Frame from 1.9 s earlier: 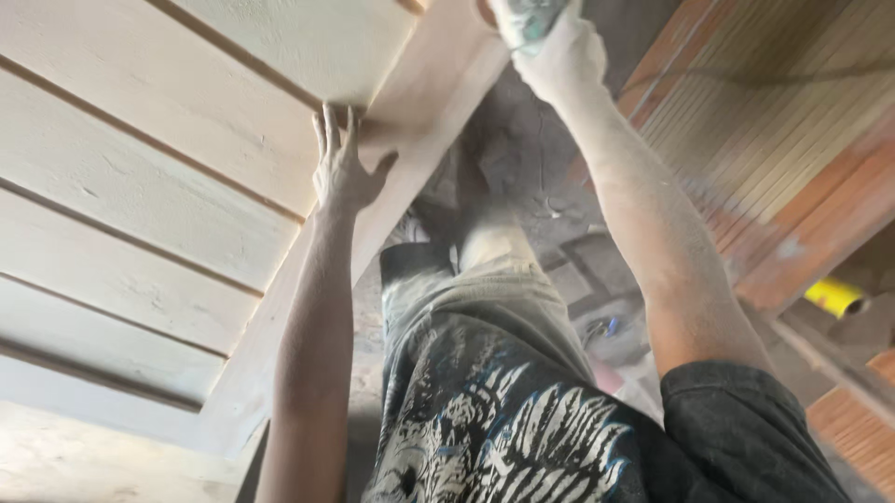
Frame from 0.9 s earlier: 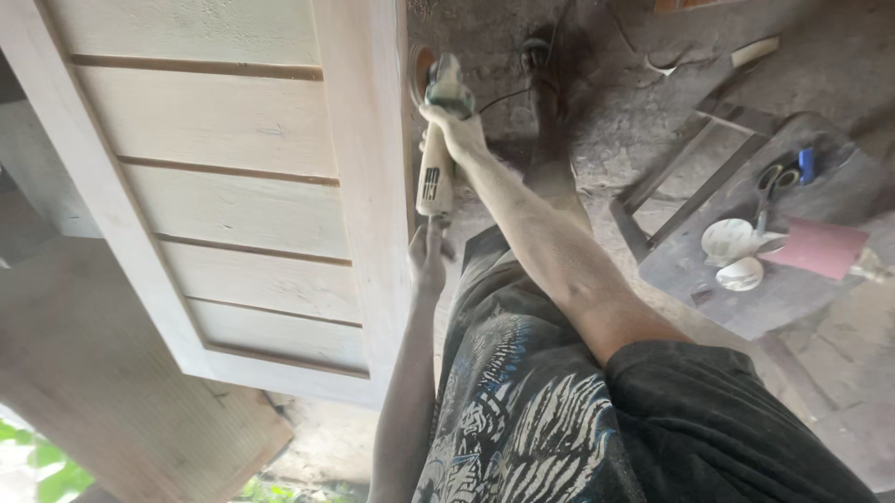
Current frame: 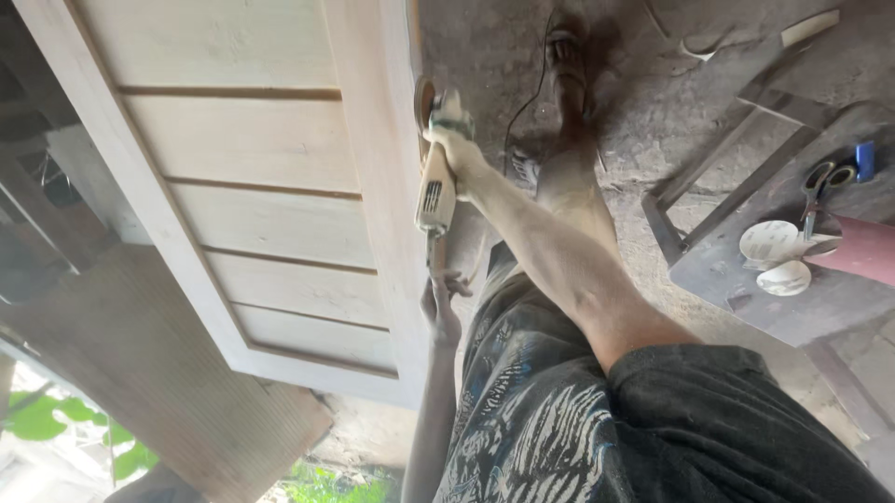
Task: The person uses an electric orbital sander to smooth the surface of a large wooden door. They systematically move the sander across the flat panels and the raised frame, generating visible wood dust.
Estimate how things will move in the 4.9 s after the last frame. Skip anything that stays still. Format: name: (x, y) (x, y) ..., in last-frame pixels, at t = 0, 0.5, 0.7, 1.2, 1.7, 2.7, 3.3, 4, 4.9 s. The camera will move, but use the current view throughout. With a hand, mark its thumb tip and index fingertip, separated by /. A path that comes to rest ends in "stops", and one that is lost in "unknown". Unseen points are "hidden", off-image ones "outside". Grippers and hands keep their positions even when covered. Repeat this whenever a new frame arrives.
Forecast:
white and green electric disc sander: (441, 156) (437, 93) (438, 70) outside outside outside outside outside (438, 188)
left hand: (432, 273)/(456, 269) (416, 230)/(451, 232) (412, 203)/(450, 210) (396, 132)/(442, 155) (389, 49)/(434, 78) outside/(432, 6) outside (402, 125)/(432, 133) (420, 304)/(442, 305)
right hand: (425, 123)/(428, 137) (420, 73)/(422, 92) (421, 41)/(423, 62) outside outside outside outside outside (423, 170)/(426, 180)

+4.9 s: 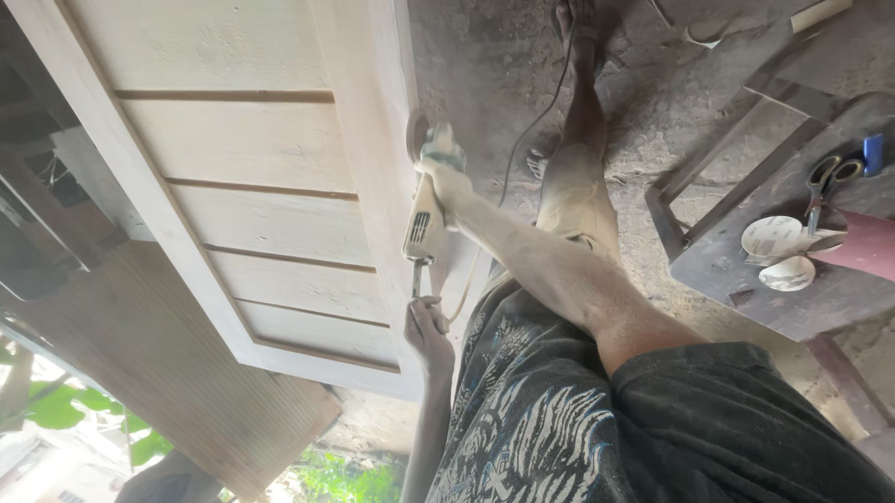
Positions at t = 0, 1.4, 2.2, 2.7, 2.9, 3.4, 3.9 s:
white and green electric disc sander: (432, 184) outside (433, 140) outside outside outside (469, 142)
left hand: (415, 303)/(438, 303) outside (440, 154)/(479, 136) outside outside outside (501, 130)/(501, 124)
right hand: (417, 165)/(421, 176) outside (447, 152)/(416, 106) outside outside outside (480, 133)/(450, 99)

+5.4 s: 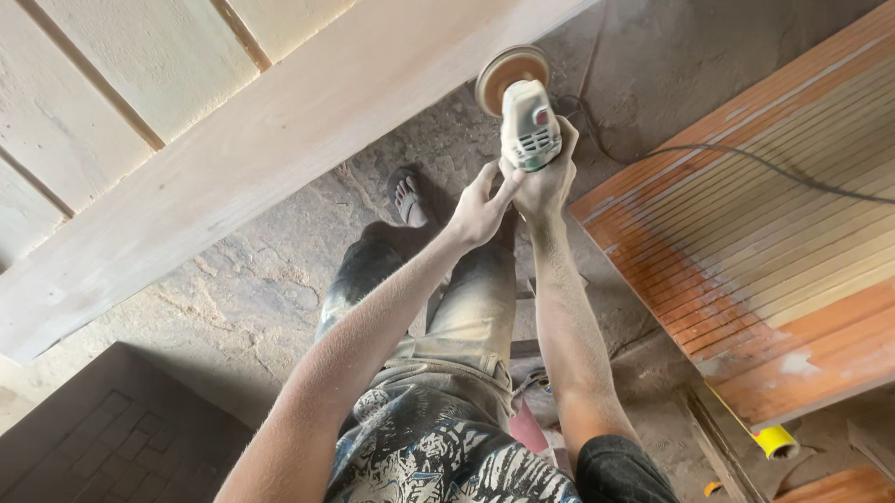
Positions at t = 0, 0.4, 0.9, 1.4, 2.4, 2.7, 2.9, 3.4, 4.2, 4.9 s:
white and green electric disc sander: (529, 126) (477, 134) (668, 32) outside (699, 0) (699, 7) (562, 89) (529, 90) outside outside
left hand: (517, 176)/(504, 161) (490, 176)/(489, 160) (667, 77)/(640, 86) (804, 11)/(744, 19) (691, 55)/(649, 19) (677, 68)/(639, 37) (572, 133)/(546, 112) (549, 136)/(536, 122) (823, 5)/(789, 31) (535, 38)/outside
right hand: (501, 151)/(550, 118) (476, 160)/(523, 116) (647, 50)/(707, 19) outside (709, 12)/outside (690, 16)/outside (565, 91)/(605, 62) (545, 109)/(569, 74) outside outside

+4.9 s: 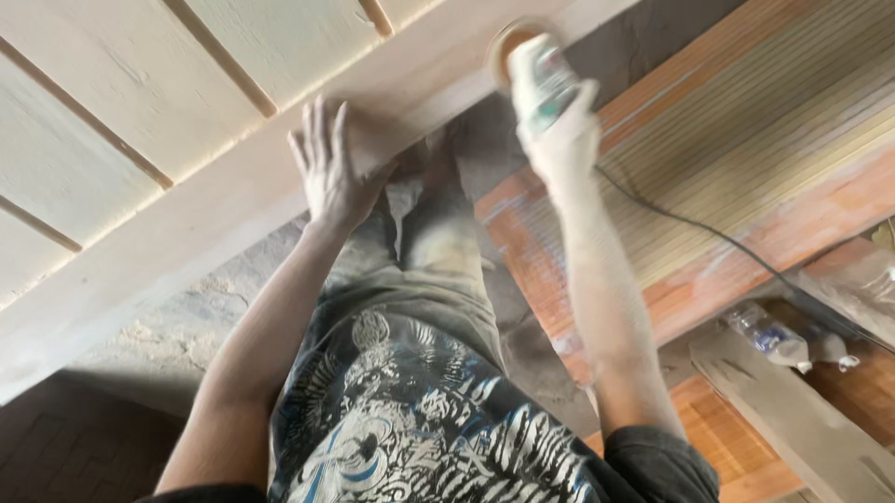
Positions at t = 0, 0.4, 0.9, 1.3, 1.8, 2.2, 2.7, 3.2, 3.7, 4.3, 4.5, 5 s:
white and green electric disc sander: (544, 89) (709, 7) (443, 106) outside outside (510, 7) outside (490, 20) outside outside outside outside
left hand: (392, 169)/(339, 109) (486, 95)/(459, 15) (375, 163)/(299, 105) (452, 99)/(381, 17) (460, 78)/(396, 8) (363, 79)/(327, 43) (380, 134)/(314, 63) (391, 107)/(344, 62) (446, 28)/(419, 14) outside outside outside
right hand: (522, 119)/(567, 91) (676, 12)/outside (462, 134)/(489, 88) (650, 0)/outside outside (516, 32)/outside outside (502, 55)/(536, 9) outside outside outside outside

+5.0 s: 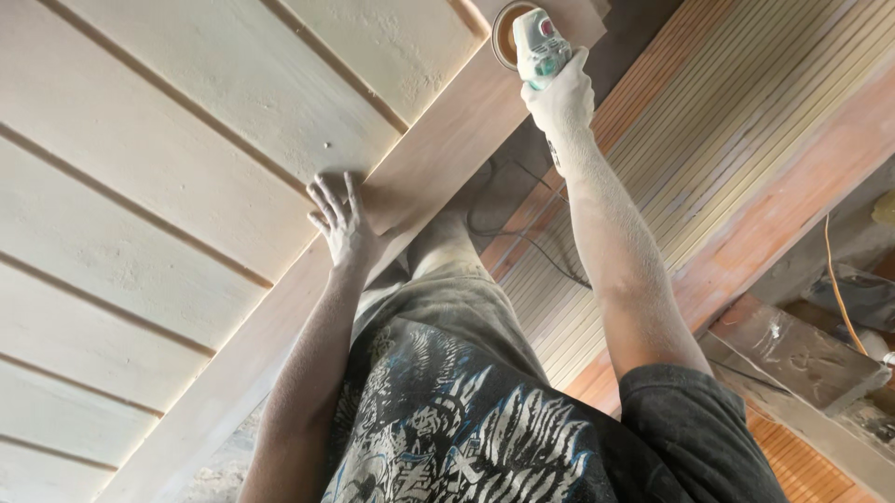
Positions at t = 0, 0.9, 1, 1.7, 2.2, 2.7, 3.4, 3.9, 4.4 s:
white and green electric disc sander: (541, 53) (523, 115) (492, 150) (605, 52) (506, 134) (570, 55) (500, 83) outside outside
right hand: (523, 91)/(569, 58) (513, 149)/(567, 111) (499, 177)/(539, 139) (583, 76)/(639, 54) (516, 162)/(544, 121) (546, 81)/(601, 47) (507, 120)/(539, 75) (547, 27)/outside outside

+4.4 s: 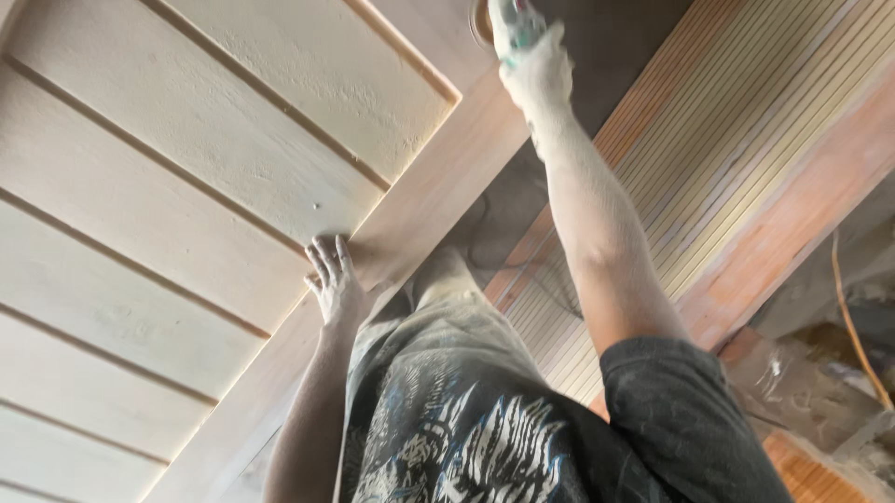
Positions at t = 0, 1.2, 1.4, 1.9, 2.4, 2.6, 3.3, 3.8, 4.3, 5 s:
white and green electric disc sander: (517, 28) outside outside (538, 43) outside (500, 44) (495, 205) (550, 155) (516, 173) (443, 228)
left hand: (392, 280)/(335, 234) (390, 274)/(330, 229) (394, 285)/(336, 238) (400, 287)/(337, 238) (389, 287)/(338, 238) (390, 285)/(337, 237) (382, 290)/(331, 242) (388, 313)/(316, 282) (376, 316)/(314, 288) (280, 380)/(246, 369)
right hand: (506, 67)/(549, 34) (524, 15)/outside (520, 12)/outside (549, 73)/(566, 26) (510, 8)/outside (503, 73)/(526, 13) (489, 230)/(516, 203) (535, 182)/(569, 149) (502, 196)/(546, 157) (441, 253)/(463, 213)

